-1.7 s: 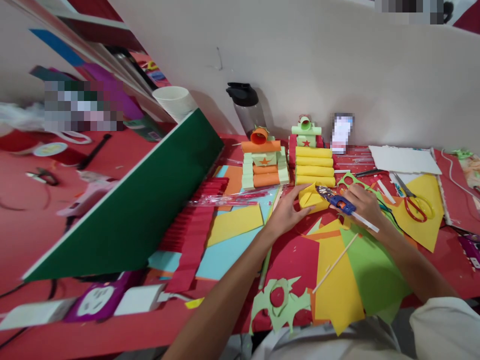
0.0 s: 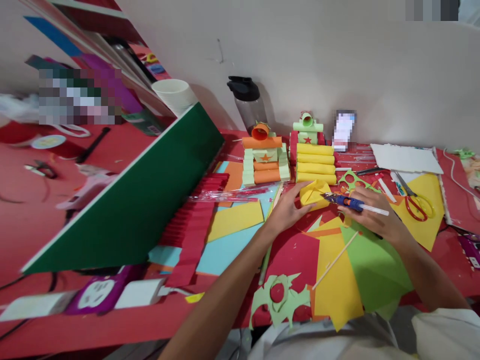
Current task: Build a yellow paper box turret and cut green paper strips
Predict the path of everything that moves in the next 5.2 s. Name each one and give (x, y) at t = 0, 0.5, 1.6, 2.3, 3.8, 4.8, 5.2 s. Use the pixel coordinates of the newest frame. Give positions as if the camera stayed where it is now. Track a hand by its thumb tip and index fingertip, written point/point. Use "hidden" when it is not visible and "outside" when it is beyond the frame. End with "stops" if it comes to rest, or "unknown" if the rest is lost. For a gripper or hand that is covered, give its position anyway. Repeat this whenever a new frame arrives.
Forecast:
blue hot glue gun: (346, 201) (360, 187) (353, 190) (373, 179) (374, 189) stops
left hand: (316, 204)/(314, 182) (314, 204)/(318, 189) (314, 204)/(318, 190) (313, 205)/(317, 192) (313, 205)/(310, 184) (313, 206)/(316, 188) (313, 205)/(312, 189)
right hand: (340, 207)/(346, 209) (356, 204)/(367, 205) (348, 200)/(359, 207) (375, 192)/(381, 196) (311, 189)/(312, 190) (317, 188)/(318, 190) (328, 190)/(318, 191)

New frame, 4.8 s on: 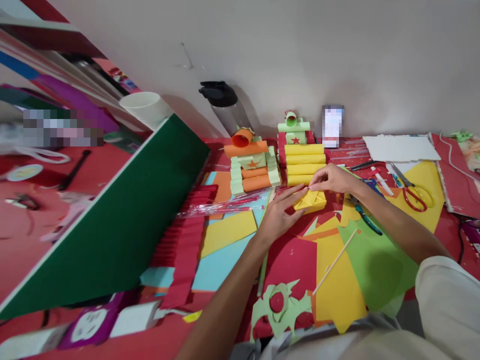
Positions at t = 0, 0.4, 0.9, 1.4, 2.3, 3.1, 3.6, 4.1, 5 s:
blue hot glue gun: (371, 186) (371, 186) (371, 186) (371, 186) (371, 186) (371, 186) (363, 182) (368, 183) (337, 213)
left hand: (307, 208)/(308, 189) (307, 207)/(304, 190) (306, 207)/(304, 194) (307, 207)/(302, 195) (306, 205)/(298, 192) (305, 207)/(296, 182) (303, 207)/(302, 184) (303, 207)/(306, 187) (304, 207)/(300, 181)
right hand: (309, 189)/(311, 190) (320, 190)/(311, 192) (318, 209)/(307, 204) (318, 199)/(311, 194) (314, 189)/(307, 183) (320, 203)/(314, 177) (352, 184)/(352, 182) (370, 186)/(379, 192) (341, 209)/(339, 207)

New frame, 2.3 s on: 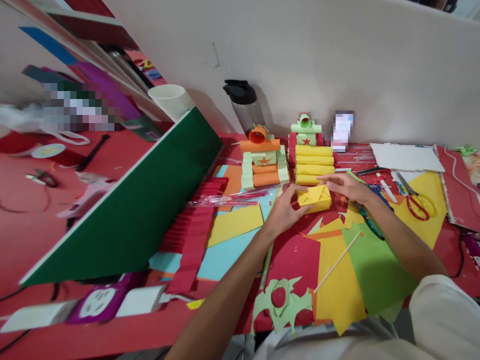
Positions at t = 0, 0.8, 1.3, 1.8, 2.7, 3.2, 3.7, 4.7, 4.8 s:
blue hot glue gun: (374, 189) (374, 189) (370, 187) (373, 188) (344, 214) (336, 213) (337, 215) (374, 178) (377, 175)
left hand: (312, 204)/(306, 192) (311, 207)/(304, 181) (309, 206)/(310, 184) (309, 206)/(314, 187) (310, 207)/(308, 181) (310, 206)/(310, 183) (310, 206)/(312, 184) (309, 206)/(318, 188) (309, 205)/(318, 189)
right hand: (322, 189)/(315, 183) (326, 204)/(322, 178) (358, 188)/(358, 186) (375, 192)/(383, 199) (347, 211)/(344, 209) (343, 206)/(339, 210) (344, 208)/(344, 214) unknown

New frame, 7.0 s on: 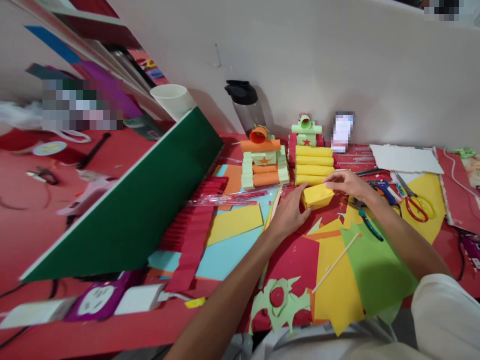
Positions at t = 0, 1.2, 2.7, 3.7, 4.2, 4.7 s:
yellow paper box: (318, 196) (320, 206) (317, 207) (323, 217) (316, 206) (315, 211)
left hand: (310, 206)/(308, 183) (309, 225)/(314, 203) (314, 214)/(306, 205) (319, 229)/(320, 203) (307, 221)/(320, 208) (304, 224)/(311, 197)
right hand: (324, 186)/(324, 185) (333, 211)/(330, 199) (323, 196)/(323, 196) (328, 209)/(322, 200) (333, 214)/(323, 208) (325, 217)/(315, 202)

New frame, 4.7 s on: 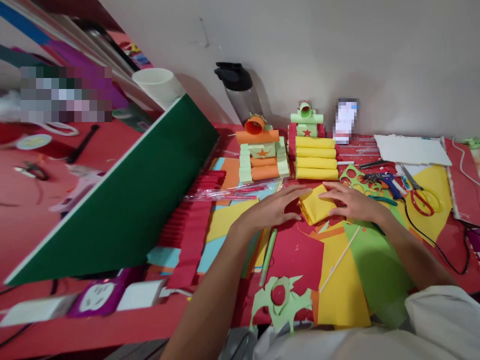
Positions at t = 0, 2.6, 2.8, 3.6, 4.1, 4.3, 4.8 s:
yellow paper box: (317, 205) (319, 196) stops
blue hot glue gun: (386, 180) (406, 164) (395, 171) (342, 202) (343, 199) (345, 201) (344, 211)
left hand: (305, 218)/(313, 191) (311, 209)/(312, 195) (311, 208)/(312, 195) stops
right hand: (328, 212)/(317, 196) (403, 172)/(408, 181) unknown

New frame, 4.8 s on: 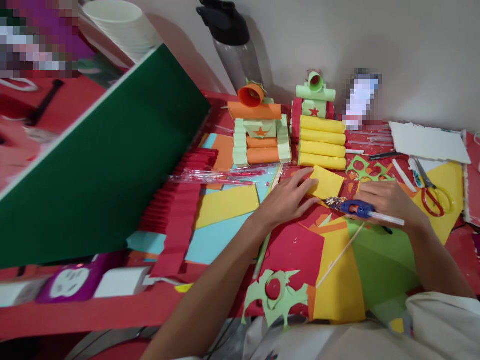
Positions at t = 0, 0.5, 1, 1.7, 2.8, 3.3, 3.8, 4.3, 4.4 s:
blue hot glue gun: (352, 207) (365, 197) (372, 189) (387, 172) (396, 174) stops
left hand: (318, 200)/(317, 183) (317, 198)/(317, 183) (308, 197)/(318, 181) (306, 192)/(320, 183) (317, 199)/(317, 186) (318, 197)/(318, 185) (315, 203)/(316, 174) (308, 202)/(321, 185) (309, 202)/(322, 186)
right hand: (350, 214)/(359, 207) (359, 206)/(370, 205) (369, 202)/(369, 194) (392, 182)/(405, 187) (329, 203)/(329, 187) (328, 204)/(329, 186) (335, 201)/(330, 183) (335, 207)/(326, 192) (335, 207)/(326, 193)

